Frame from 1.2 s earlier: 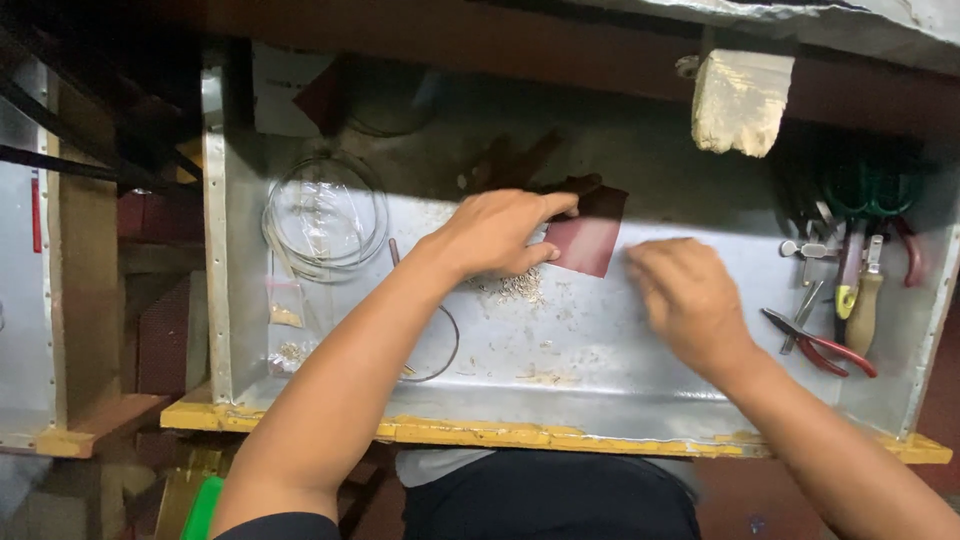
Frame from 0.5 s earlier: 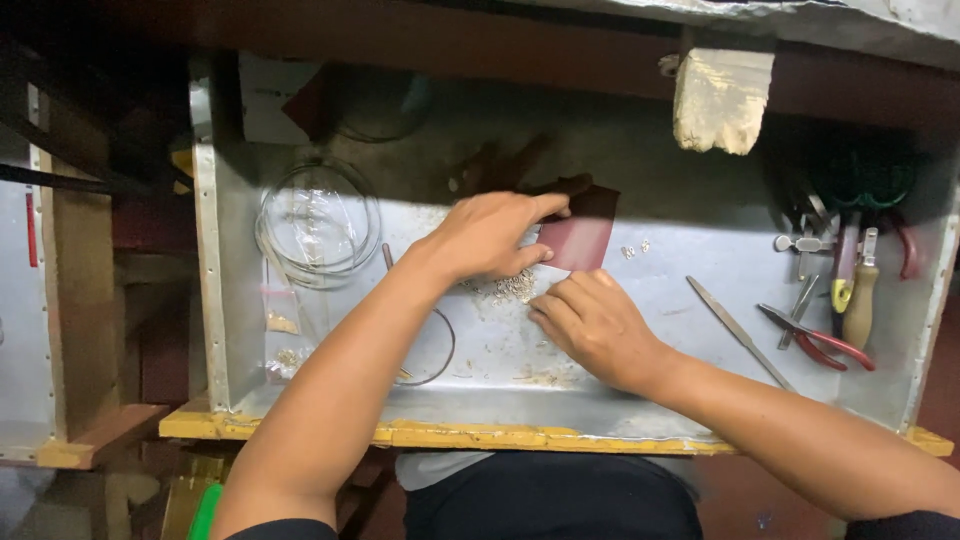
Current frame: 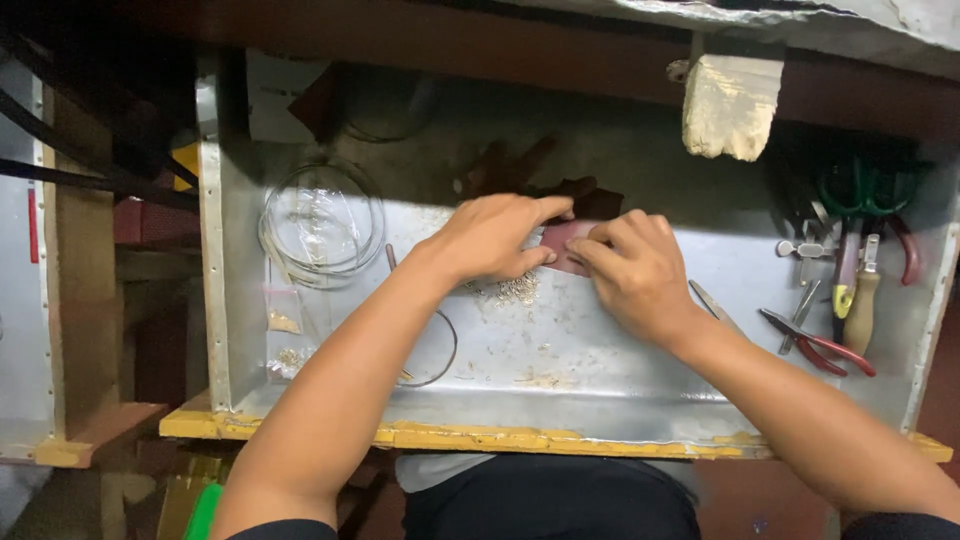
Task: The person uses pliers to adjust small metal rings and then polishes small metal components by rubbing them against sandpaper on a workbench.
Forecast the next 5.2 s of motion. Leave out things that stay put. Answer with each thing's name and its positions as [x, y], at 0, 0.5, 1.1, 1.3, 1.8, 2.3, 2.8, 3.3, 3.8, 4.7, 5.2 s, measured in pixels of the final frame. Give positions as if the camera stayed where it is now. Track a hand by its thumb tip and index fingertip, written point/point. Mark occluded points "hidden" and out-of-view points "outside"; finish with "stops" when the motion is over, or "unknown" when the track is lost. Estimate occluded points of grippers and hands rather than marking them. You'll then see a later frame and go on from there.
small metal component: [570, 252] [571, 254] hidden hidden hidden hidden hidden hidden [558, 273] [585, 248] [582, 253]
right hand: [575, 246]/[575, 252] [566, 251]/[580, 252] [573, 236]/[585, 239] [555, 261]/[570, 263] [566, 248]/[574, 247] [605, 218]/[625, 217] [594, 236]/[604, 238] [563, 278]/[574, 287] [566, 271]/[570, 273] [588, 243]/[598, 243] [586, 251]/[593, 250]

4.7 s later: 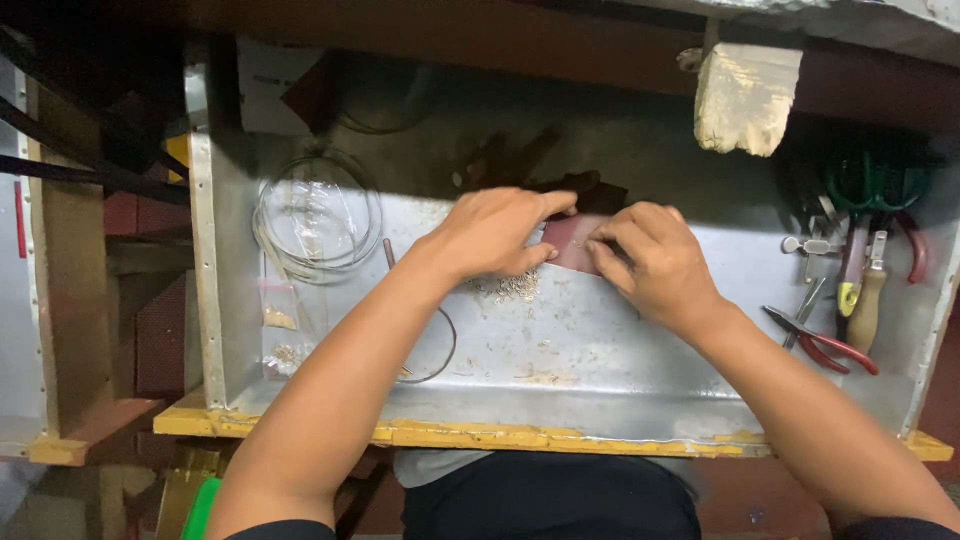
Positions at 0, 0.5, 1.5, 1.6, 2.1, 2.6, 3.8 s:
small metal component: [588, 245] [586, 249] [571, 250] [572, 250] [589, 225] hidden [595, 240]
right hand: [592, 238]/[602, 239] [589, 247]/[597, 247] [586, 270]/[577, 259] [591, 273]/[579, 259] [604, 250]/[603, 248] [620, 238]/[626, 239] [621, 241]/[606, 234]

